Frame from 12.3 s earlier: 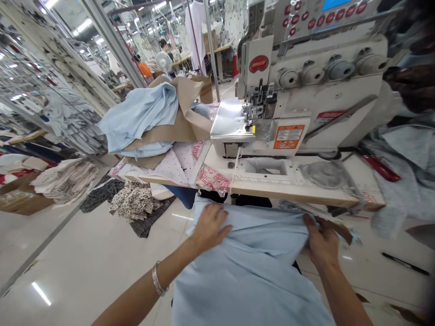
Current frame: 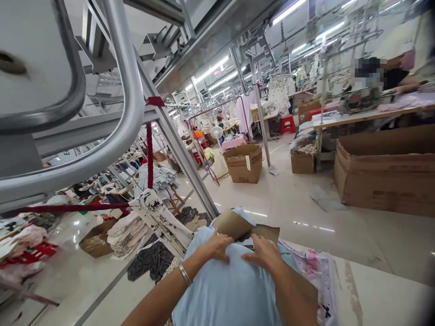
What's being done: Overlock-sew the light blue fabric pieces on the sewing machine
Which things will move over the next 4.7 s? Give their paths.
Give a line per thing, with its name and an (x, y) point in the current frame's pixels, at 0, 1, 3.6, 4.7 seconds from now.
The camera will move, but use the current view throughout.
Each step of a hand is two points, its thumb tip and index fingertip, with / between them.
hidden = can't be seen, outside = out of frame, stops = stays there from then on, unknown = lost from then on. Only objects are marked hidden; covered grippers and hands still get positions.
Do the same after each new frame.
light blue fabric stack: (228, 285) (211, 309) hidden hidden
brown paper sheet: (302, 294) (299, 317) (206, 301) (197, 302)
left hand: (229, 261)/(235, 245) (208, 289)/(214, 256) (189, 299)/(206, 299) (191, 301)/(191, 281)
right hand: (246, 255)/(252, 244) (243, 282)/(233, 269) unknown

